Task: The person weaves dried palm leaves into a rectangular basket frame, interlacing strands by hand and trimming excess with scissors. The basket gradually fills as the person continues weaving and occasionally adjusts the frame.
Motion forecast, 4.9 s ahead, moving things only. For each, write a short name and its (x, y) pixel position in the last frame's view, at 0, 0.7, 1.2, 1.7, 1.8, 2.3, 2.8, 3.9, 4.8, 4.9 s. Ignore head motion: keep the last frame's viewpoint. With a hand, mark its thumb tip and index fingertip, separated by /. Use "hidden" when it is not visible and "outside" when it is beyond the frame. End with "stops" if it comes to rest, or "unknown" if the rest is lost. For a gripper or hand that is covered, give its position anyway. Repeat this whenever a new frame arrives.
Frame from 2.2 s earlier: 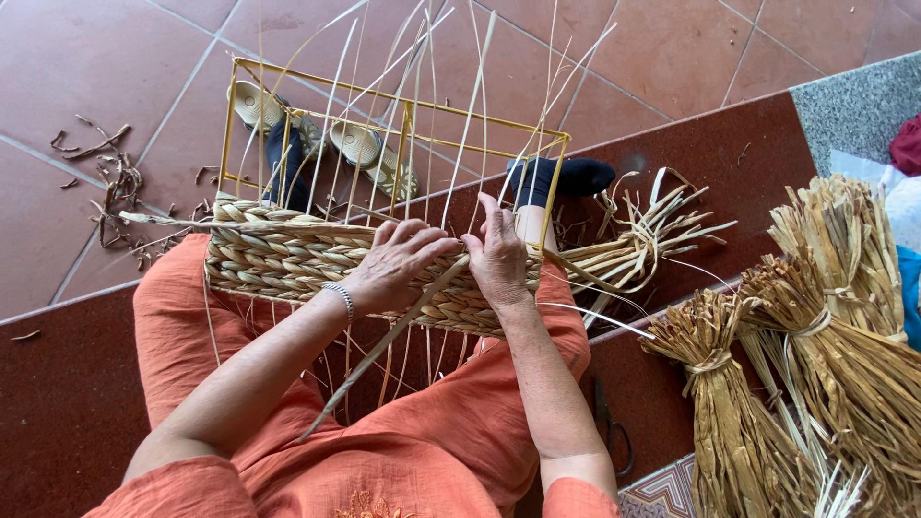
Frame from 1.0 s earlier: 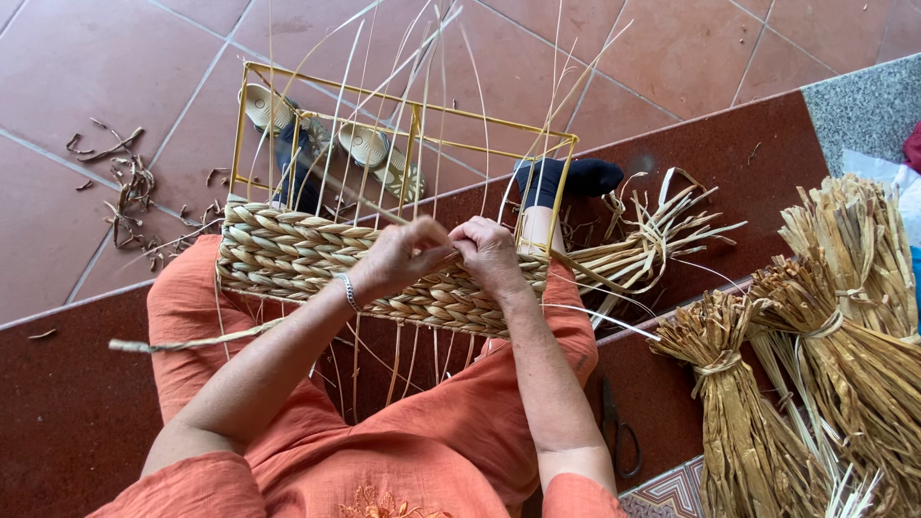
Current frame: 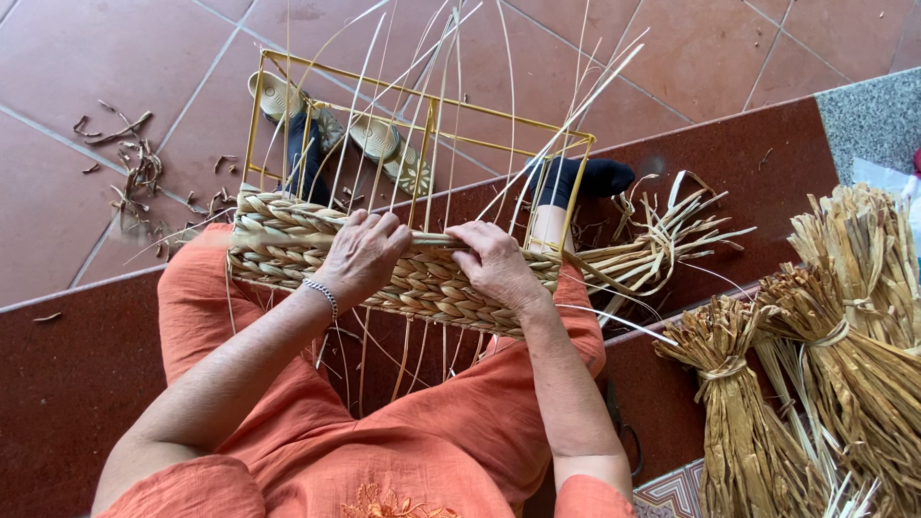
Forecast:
partly woven basket on yellow wire frame: (406, 242) (403, 239) (403, 235) (404, 239) (404, 239) (402, 238) (403, 238) (398, 225) (393, 237) (394, 236)
black metal scissors: (619, 426) (619, 426) (619, 426) (619, 426) (619, 426) (619, 426) (619, 426) (605, 429) (572, 401) (544, 383)
left hand: (401, 241)/(406, 237) (440, 223)/(435, 222) (442, 250)/(443, 246) (403, 242)/(402, 228) (400, 245)/(411, 217) (406, 209)/(410, 198) (422, 209)/(420, 219) (346, 199)/(346, 198) (457, 292)/(469, 290) (462, 284)/(463, 283)
right hand: (457, 254)/(449, 238) (462, 238)/(457, 231) (452, 228)/(450, 226) (451, 221)/(452, 221) (452, 224)/(462, 205) (442, 235)/(437, 223) (442, 220)/(440, 215) (599, 460)/(618, 449) (553, 427)/(583, 387) (531, 394)/(552, 360)

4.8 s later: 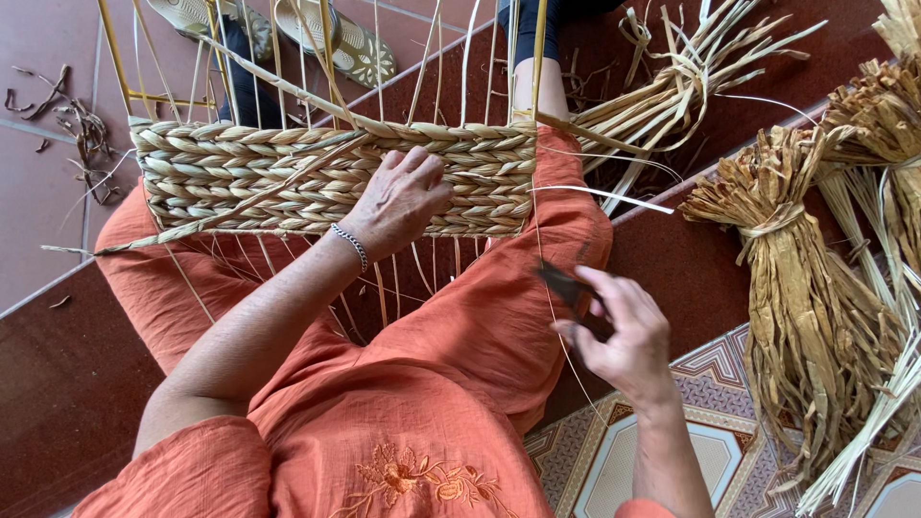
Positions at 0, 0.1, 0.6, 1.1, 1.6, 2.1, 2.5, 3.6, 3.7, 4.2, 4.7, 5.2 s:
black metal scissors: (576, 295) (539, 281) (482, 220) (476, 215) (478, 215) (486, 208) (484, 193) (548, 207) (538, 215) (508, 208) (524, 211) (484, 219)
left hand: (428, 196)/(442, 191) (432, 185)/(434, 184) (427, 187)/(421, 188) (414, 160)/(411, 159) (434, 186)/(422, 185) (411, 173)/(403, 166) (414, 170)/(409, 170) (470, 164)/(464, 172) (464, 162)/(457, 169) (471, 161)/(467, 166) (392, 117)/(388, 111) (290, 258)/(304, 247)
right hand: (556, 326)/(584, 278) (526, 296)/(543, 254) (471, 243)/(472, 193) (462, 238)/(474, 189) (460, 241)/(469, 185) (489, 238)/(485, 181) (477, 218)/(475, 161) (538, 227)/(553, 180) (528, 241)/(537, 193) (503, 222)/(495, 178) (511, 234)/(527, 184) (470, 250)/(483, 192)

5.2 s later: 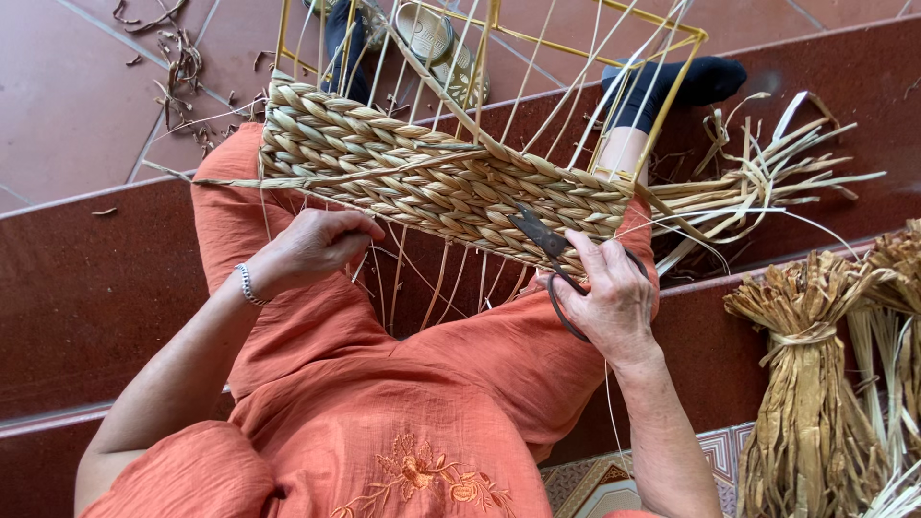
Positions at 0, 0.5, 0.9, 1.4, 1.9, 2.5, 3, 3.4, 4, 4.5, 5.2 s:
partly woven basket on yellow wire frame: (449, 155) (449, 155) (452, 148) (449, 147) (447, 149) (450, 146) (448, 146) (448, 146) (458, 145) (475, 145) (467, 145)
black metal scissors: (561, 256) (560, 225) (561, 227) (539, 209) (530, 203) (522, 200) (518, 201) (535, 204) (479, 223) (504, 203) (513, 192)
left hand: (368, 238)/(380, 231) (427, 184)/(420, 187) (494, 178)/(476, 169) (467, 170)/(462, 167) (475, 175)/(478, 164) (465, 163)/(471, 157) (472, 159)/(465, 156) (450, 176)/(449, 177) (191, 178)/(189, 173) (325, 139)/(325, 111) (238, 101)/(244, 94)
right hand: (539, 281)/(571, 233) (549, 244)/(568, 200) (550, 249)/(572, 205) (529, 238)/(544, 184) (517, 227)/(525, 172) (510, 221)/(519, 172) (504, 225)/(514, 165) (514, 228)/(540, 177) (447, 234)/(462, 189) (475, 210)/(489, 169) (483, 195)/(500, 162)

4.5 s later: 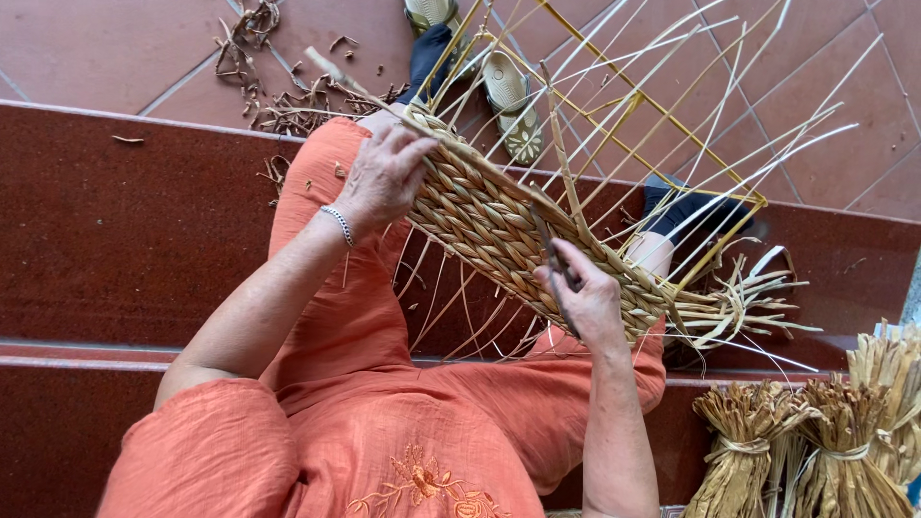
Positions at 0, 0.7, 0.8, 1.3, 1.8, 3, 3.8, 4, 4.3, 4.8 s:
partly woven basket on yellow wire frame: (547, 213) (536, 208) (532, 203) (535, 211) (520, 208) (496, 218) (516, 224) (518, 225) (528, 223) (526, 226)
black metal scissors: (555, 270) (565, 262) (563, 263) (558, 290) (626, 350) (657, 440) stops
left hand: (423, 165)/(433, 141) (349, 99)/(356, 94) (352, 97)/(361, 102) (378, 166)/(387, 141) (372, 171)/(372, 132) (363, 188)/(351, 183) (396, 114)/(403, 122) (407, 113)/(404, 131) (404, 123)/(382, 130) (533, 192)/(538, 189)
right hand: (538, 273)/(556, 239) (548, 262)/(565, 235) (546, 263)/(564, 236) (542, 293)/(558, 260) (610, 345)/(628, 319) (705, 405)/(714, 399) (678, 272)/(687, 257) (679, 272)/(694, 262) (673, 272)/(685, 270) (573, 222)/(578, 223)

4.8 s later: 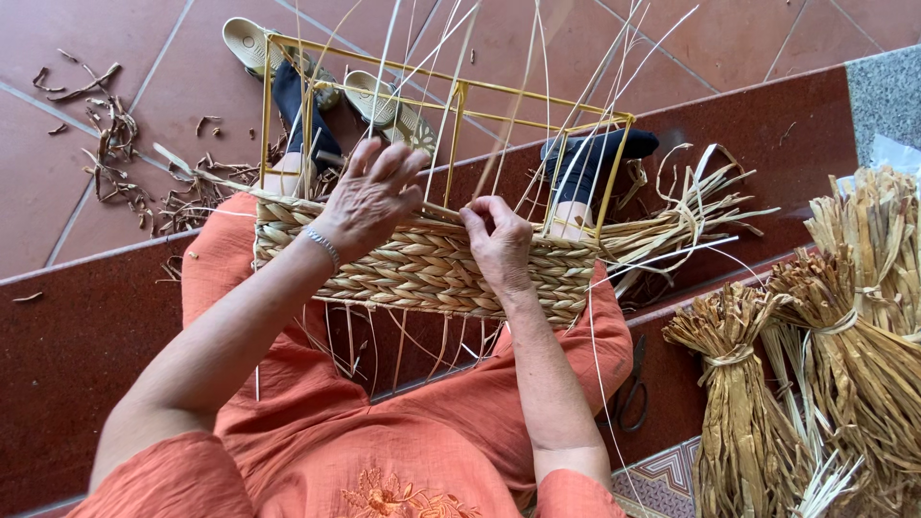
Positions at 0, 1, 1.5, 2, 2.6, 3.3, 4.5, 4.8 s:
left hand: (406, 201)/(408, 196) (399, 214)/(416, 203) (437, 188)/(444, 190) (426, 200)/(424, 192) (411, 198)/(414, 195) (400, 328)/(404, 320) (361, 273)/(385, 255) (377, 173)/(377, 161)
right hand: (462, 211)/(468, 210) (445, 222)/(444, 213) (459, 196)/(461, 184) (447, 214)/(440, 202) (445, 212)/(451, 196) (435, 211)/(450, 190) (440, 237)/(433, 219) (435, 230)/(433, 222)

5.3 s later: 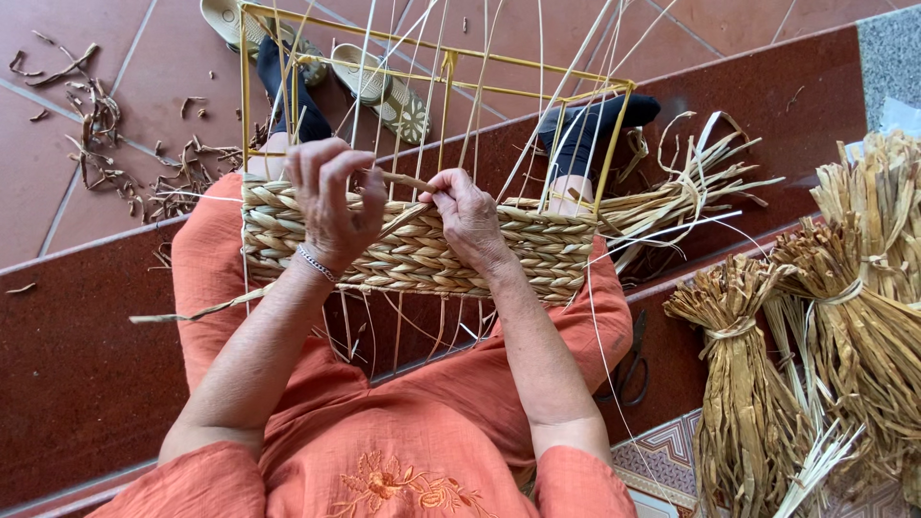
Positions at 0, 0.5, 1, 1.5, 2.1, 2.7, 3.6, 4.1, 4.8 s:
partly woven basket on yellow wire frame: (420, 216) (406, 212) (409, 209) (404, 206) (420, 217) stops
single pale dried leaf strand: hidden hidden hidden (634, 214) (457, 222) (281, 249) (293, 187) (391, 202) (346, 200)
left hand: (374, 164)/(363, 150) (401, 179)/(368, 125) (388, 193)/(384, 187) (380, 195)/(377, 190) (358, 197)/(381, 195) (126, 208)/(39, 150) (160, 218)/(144, 234) (407, 202)/(400, 194) (363, 257)/(361, 240)
right hand: (435, 190)/(431, 189) (426, 182)/(426, 173) (511, 181)/(500, 176) (598, 203)/(595, 201) (434, 237)/(438, 213) (387, 264)/(400, 258) (418, 190)/(421, 175) (426, 211)/(427, 205) (422, 180)/(407, 174)

